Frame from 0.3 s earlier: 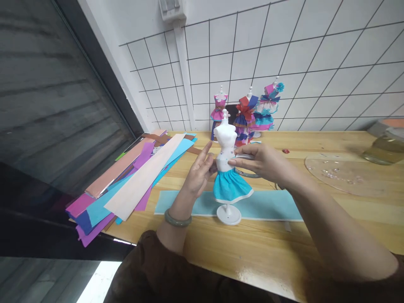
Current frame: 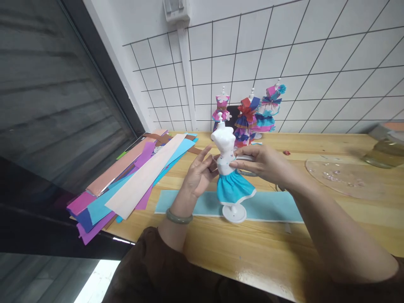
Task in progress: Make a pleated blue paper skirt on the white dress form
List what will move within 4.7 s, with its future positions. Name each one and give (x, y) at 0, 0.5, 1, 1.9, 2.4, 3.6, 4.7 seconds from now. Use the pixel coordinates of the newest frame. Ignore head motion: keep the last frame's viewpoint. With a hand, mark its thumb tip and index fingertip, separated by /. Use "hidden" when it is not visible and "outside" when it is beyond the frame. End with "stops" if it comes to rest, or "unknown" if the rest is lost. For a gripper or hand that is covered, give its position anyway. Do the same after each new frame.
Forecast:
white dress form with blue skirt: (226, 165) (229, 160) (232, 154) (224, 155) (218, 153) (212, 152) (206, 150)
left hand: (213, 157)/(212, 146) (216, 161)/(203, 140) (244, 189)/(227, 147) (222, 160)/(219, 147) (215, 160)/(210, 143) (209, 158)/(207, 144) (205, 157)/(206, 143)
right hand: (230, 164)/(230, 165) (231, 155)/(241, 162) (235, 149)/(244, 158) (228, 153)/(227, 154) (228, 154)/(222, 158) (228, 160)/(227, 169) (217, 165)/(217, 150)

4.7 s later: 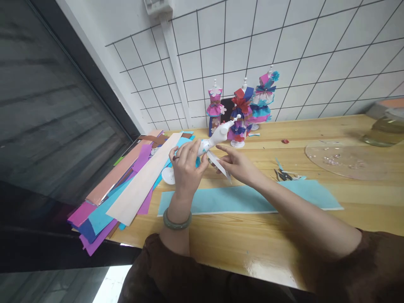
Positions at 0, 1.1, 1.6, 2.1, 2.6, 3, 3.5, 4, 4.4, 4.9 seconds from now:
white dress form with blue skirt: (203, 147) (220, 128) (217, 129) (214, 129) (213, 131) (215, 132) stops
roll of white tape: (233, 162) (233, 162) (233, 162) (218, 158) (227, 158) (215, 163) (221, 160) (223, 162) (220, 166) (219, 161)
yellow and black snips: (286, 176) (286, 176) (286, 176) (286, 176) (286, 176) (292, 180) (312, 158) (298, 150) (299, 144) (280, 156)
tangle of tape and paper scraps: (279, 167) (279, 167) (279, 167) (279, 167) (279, 167) (279, 167) (292, 162) (272, 156) (276, 160) (259, 158)
left hand: (203, 155)/(203, 140) (218, 132)/(225, 119) (215, 134)/(222, 122) (212, 134)/(221, 122) (214, 136)/(221, 127) (215, 137)/(222, 129) stops
right hand: (216, 161)/(215, 146) (225, 146)/(224, 154) (280, 159)/(280, 166) (312, 172)/(309, 174) (303, 186)/(300, 189) (303, 185)/(294, 181) (312, 146)/(297, 146) (311, 139)/(301, 141) (307, 137)/(296, 140) (284, 159)/(277, 157)

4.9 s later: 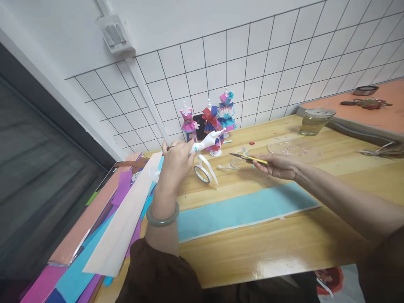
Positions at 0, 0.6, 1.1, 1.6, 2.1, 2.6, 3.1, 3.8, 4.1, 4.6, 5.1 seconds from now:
white dress form with blue skirt: (195, 148) (193, 148) (195, 149) (196, 146) (192, 145) (195, 146) (195, 146) (187, 144) stops
roll of white tape: (203, 173) (203, 176) (203, 178) (204, 176) (202, 175) (206, 176) (202, 175) (196, 176) (194, 174) (196, 175) (197, 178)
yellow and black snips: (250, 158) (259, 155) (255, 159) (243, 165) (233, 174) (225, 171) (243, 153) (221, 185) (220, 184) (223, 173) (234, 170)
tangle of tape and paper scraps: (235, 162) (238, 171) (244, 168) (232, 178) (224, 185) (217, 178) (232, 170) (215, 188) (214, 186) (216, 174) (220, 170)
left hand: (194, 152)/(198, 145) (195, 152)/(198, 145) (194, 153)/(198, 145) (194, 152)/(198, 142) (191, 151)/(195, 141) (195, 151)/(199, 140) (194, 151)/(198, 140) (187, 150)/(190, 141) stops
right hand: (255, 159)/(249, 158) (265, 146)/(261, 150) (256, 151)/(252, 154) (251, 156)/(245, 161) (238, 166)/(236, 166) (234, 172)/(230, 169) (244, 151)/(258, 162) (232, 183)/(228, 185) (230, 184)/(230, 183) (221, 175)/(230, 180) (220, 168)/(230, 174)

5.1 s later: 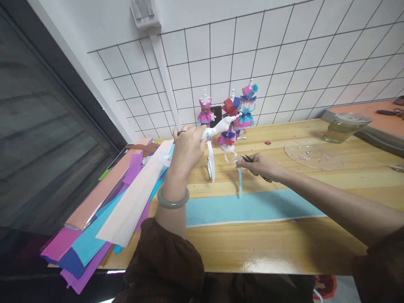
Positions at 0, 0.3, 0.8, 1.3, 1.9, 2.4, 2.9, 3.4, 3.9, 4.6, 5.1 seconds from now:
white dress form with blue skirt: (206, 134) (206, 135) (207, 134) (208, 135) (209, 135) (209, 135) (208, 135) (209, 135) (213, 137) (219, 139) (219, 140)
roll of white tape: (211, 168) (211, 169) (212, 169) (212, 169) (212, 169) (212, 168) (212, 168) (212, 168) (215, 171) (218, 176) (217, 177)
yellow and black snips: (254, 165) (253, 165) (264, 175) (261, 175) (251, 164) (268, 148) (266, 141) (257, 162) (241, 150) (241, 152) (236, 151)
tangle of tape and paper scraps: (235, 164) (238, 167) (237, 170) (238, 174) (236, 168) (252, 152) (255, 154) (253, 154) (253, 162) hidden hidden
left hand: (204, 139)/(210, 133) (204, 139)/(210, 132) (206, 140)/(212, 131) (207, 140)/(213, 131) (208, 140)/(214, 130) (208, 140)/(214, 130) (206, 139)/(213, 130) (208, 140)/(213, 130) (212, 141)/(217, 133) (216, 143)/(222, 138) (215, 144)/(222, 134)
right hand: (234, 162)/(243, 170) (238, 172)/(248, 175) (240, 163)/(242, 169) (237, 171)/(243, 179) (246, 176)/(248, 173) (269, 151)/(276, 154) (262, 140)/(263, 134) (248, 164)/(246, 165) (243, 149)/(246, 158) (246, 151)/(246, 160) (239, 150)/(250, 159)

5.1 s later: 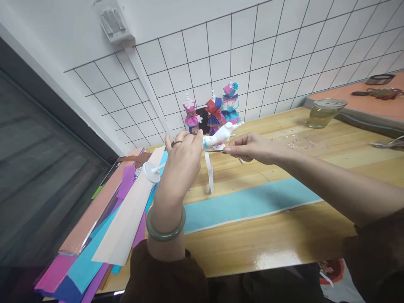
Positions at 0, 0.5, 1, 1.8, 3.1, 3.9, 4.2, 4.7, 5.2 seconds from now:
white dress form with blue skirt: (204, 143) (205, 144) (205, 144) (203, 140) (191, 119) (220, 135) (224, 138) (209, 132) (190, 127)
roll of white tape: (211, 178) (212, 179) (213, 180) (215, 180) (227, 152) stops
yellow and black snips: (222, 151) (221, 151) (221, 152) (218, 147) (246, 142) (257, 159) stops
left hand: (200, 147)/(207, 136) (199, 148)/(209, 138) (200, 149)/(209, 139) (198, 145)/(204, 130) (194, 124)/(192, 108) (222, 134)/(225, 124) (227, 137)/(231, 127) (212, 133)/(210, 121) (192, 131)/(183, 117)
right hand: (224, 150)/(237, 157) (221, 151)/(240, 156) (222, 152)/(238, 155) (221, 148)/(230, 152) (248, 144)/(253, 148) (237, 137)/(231, 132) (229, 137)/(223, 133) (229, 135)/(223, 126) (211, 204)/(203, 199)

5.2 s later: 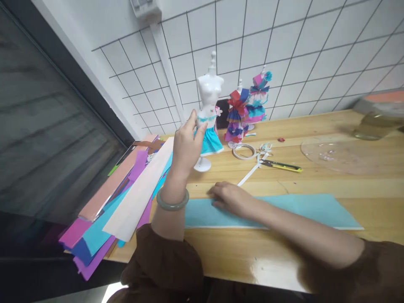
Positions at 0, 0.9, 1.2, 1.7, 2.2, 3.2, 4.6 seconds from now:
white dress form with blue skirt: (207, 120) (217, 135) (221, 138) (217, 144) (219, 149) (213, 147) (201, 149)
long light blue paper strip: (259, 212) (280, 225) (297, 223) (314, 212) (313, 193) (314, 194) (306, 189)
left hand: (209, 124)/(201, 107) (216, 135)/(203, 116) (220, 139)/(210, 122) (219, 147)/(216, 127) (223, 154)/(219, 122) (227, 139)/(205, 115) (204, 131)/(186, 104)
right hand: (216, 202)/(209, 196) (247, 211)/(241, 212) (284, 211)/(274, 208) (307, 203)/(300, 201) (322, 182)/(323, 184) (320, 184)/(321, 187) (314, 177)/(312, 179)

